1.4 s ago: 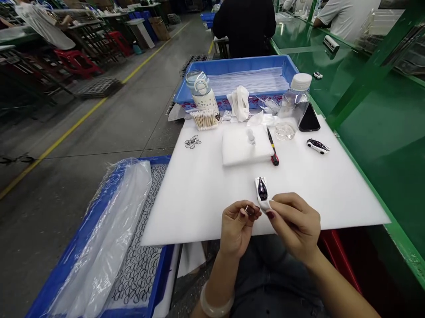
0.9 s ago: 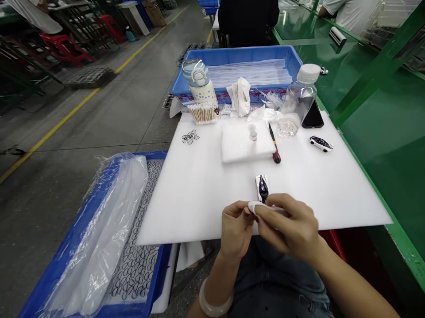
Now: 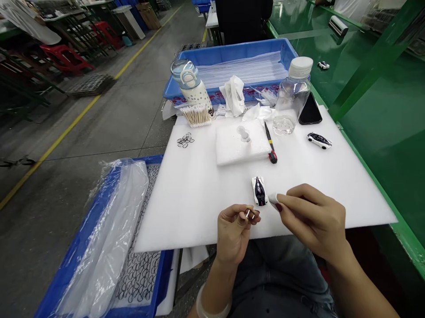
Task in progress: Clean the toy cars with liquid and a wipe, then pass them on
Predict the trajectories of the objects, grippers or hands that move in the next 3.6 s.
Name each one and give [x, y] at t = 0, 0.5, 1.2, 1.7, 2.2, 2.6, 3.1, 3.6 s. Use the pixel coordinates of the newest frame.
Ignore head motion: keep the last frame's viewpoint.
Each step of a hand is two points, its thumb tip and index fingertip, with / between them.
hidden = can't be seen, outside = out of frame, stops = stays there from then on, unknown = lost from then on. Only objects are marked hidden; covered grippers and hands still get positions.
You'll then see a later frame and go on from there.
black and white toy car: [259, 191] [259, 191] [259, 190] [261, 194] [258, 199] [258, 198] [261, 198] [405, 171]
white wipe cloth: [274, 201] [274, 190] [272, 190] [276, 188] [271, 194] [271, 202] [313, 160] [313, 160]
small window trim piece: [250, 214] [261, 194] hidden hidden hidden hidden hidden hidden
left hand: [247, 214]/[248, 210] [261, 197]/[265, 192] [256, 195]/[258, 183] [263, 206]/[267, 184] [259, 202]/[258, 188] [256, 201]/[258, 187] [248, 193]/[247, 185] [252, 198]/[251, 191]
right hand: [283, 201]/[274, 199] [273, 190]/[270, 189] [266, 190]/[268, 190] [277, 189]/[272, 189] [272, 199]/[266, 194] [271, 211]/[265, 207] [264, 201]/[258, 177] [406, 167]/[418, 158]

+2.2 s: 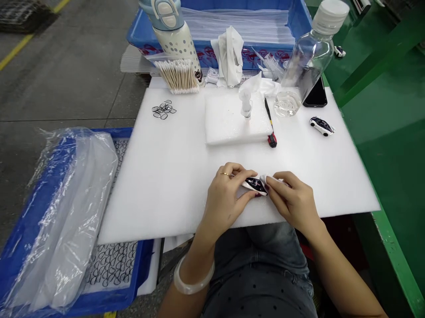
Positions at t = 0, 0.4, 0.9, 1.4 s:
black and white toy car: [254, 185] [254, 185] [259, 185] [391, 165]
white wipe cloth: [266, 180] [266, 188] [317, 147] [317, 147]
left hand: [255, 189]/[255, 174] [251, 188]/[255, 172] [244, 179]/[243, 170] [248, 184]/[247, 177]
right hand: [270, 187]/[263, 181] [269, 199]/[262, 194] [262, 188]/[258, 162] [394, 161]/[405, 154]

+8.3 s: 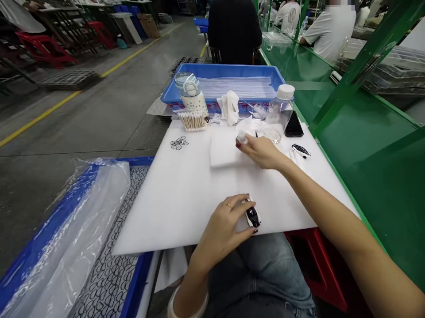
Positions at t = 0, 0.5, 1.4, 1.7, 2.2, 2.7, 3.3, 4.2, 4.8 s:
black and white toy car: [252, 214] [252, 206] [250, 206] [250, 205] [250, 206] [251, 217] [247, 204] stops
white wipe cloth: [296, 158] [296, 158] [296, 158] [296, 158] [296, 158] [296, 158] [281, 180] hidden hidden
plastic syringe: [242, 138] [281, 174] [275, 182] [277, 183] [272, 190] [244, 132] stops
left hand: [250, 227]/[254, 204] [249, 212]/[250, 196] [250, 209]/[250, 198] [250, 210]/[249, 197] [250, 209]/[250, 198] [247, 225]/[252, 203] [259, 203]/[256, 185] [146, 220]/[159, 216] [134, 246]/[130, 251]
right hand: [236, 143]/[239, 148] [310, 172]/[273, 193] [293, 162]/[274, 195] [299, 163]/[274, 197] [290, 174]/[276, 208] [254, 123]/[255, 129] [285, 169]/[283, 177] unknown

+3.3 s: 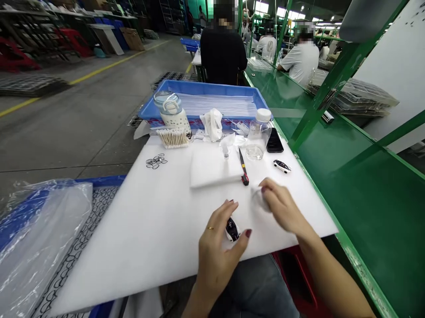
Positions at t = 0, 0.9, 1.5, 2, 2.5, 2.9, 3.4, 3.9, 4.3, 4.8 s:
white wipe cloth: [262, 200] hidden hidden [297, 155] [268, 117] [301, 133] [308, 120] [261, 113] [258, 113] [238, 202]
clear bottle with white cap: [260, 133] [260, 133] [260, 133] [260, 133] [260, 136] [294, 114] [286, 112] [261, 131] [255, 135] [251, 130]
small window trim piece: hidden hidden hidden hidden hidden hidden hidden [211, 233] [219, 227] [204, 230]
left hand: [241, 226]/[237, 207] [103, 264]/[123, 254] [88, 291]/[82, 300] unknown

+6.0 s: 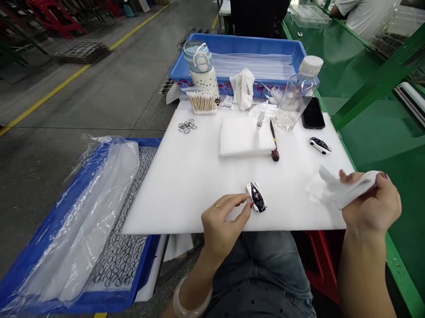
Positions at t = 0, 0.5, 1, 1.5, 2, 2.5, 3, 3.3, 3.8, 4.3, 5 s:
black and white toy car: [256, 197] [256, 196] [256, 196] [258, 197] [257, 198] [257, 198] [258, 196] [254, 192] [404, 196] outside outside
white wipe cloth: [340, 187] [270, 195] [270, 196] [275, 198] [266, 207] [266, 207] [270, 186] [287, 188] stops
left hand: [248, 203]/[250, 197] [257, 203]/[257, 193] [253, 201]/[255, 190] [257, 211]/[267, 188] [253, 202]/[260, 187] [254, 199]/[260, 188] [251, 200]/[260, 188] [235, 193]/[252, 179] [244, 197]/[251, 188] stops
right hand: [367, 173]/[364, 185] [267, 196]/[269, 200] [265, 196]/[267, 200] [280, 200]/[274, 199] [269, 209]/[264, 206] [269, 210]/[264, 207] [275, 188]/[270, 181] [260, 197]/[261, 179] [398, 195]/[415, 186] [319, 130]/[315, 120] [320, 110]/[323, 103]

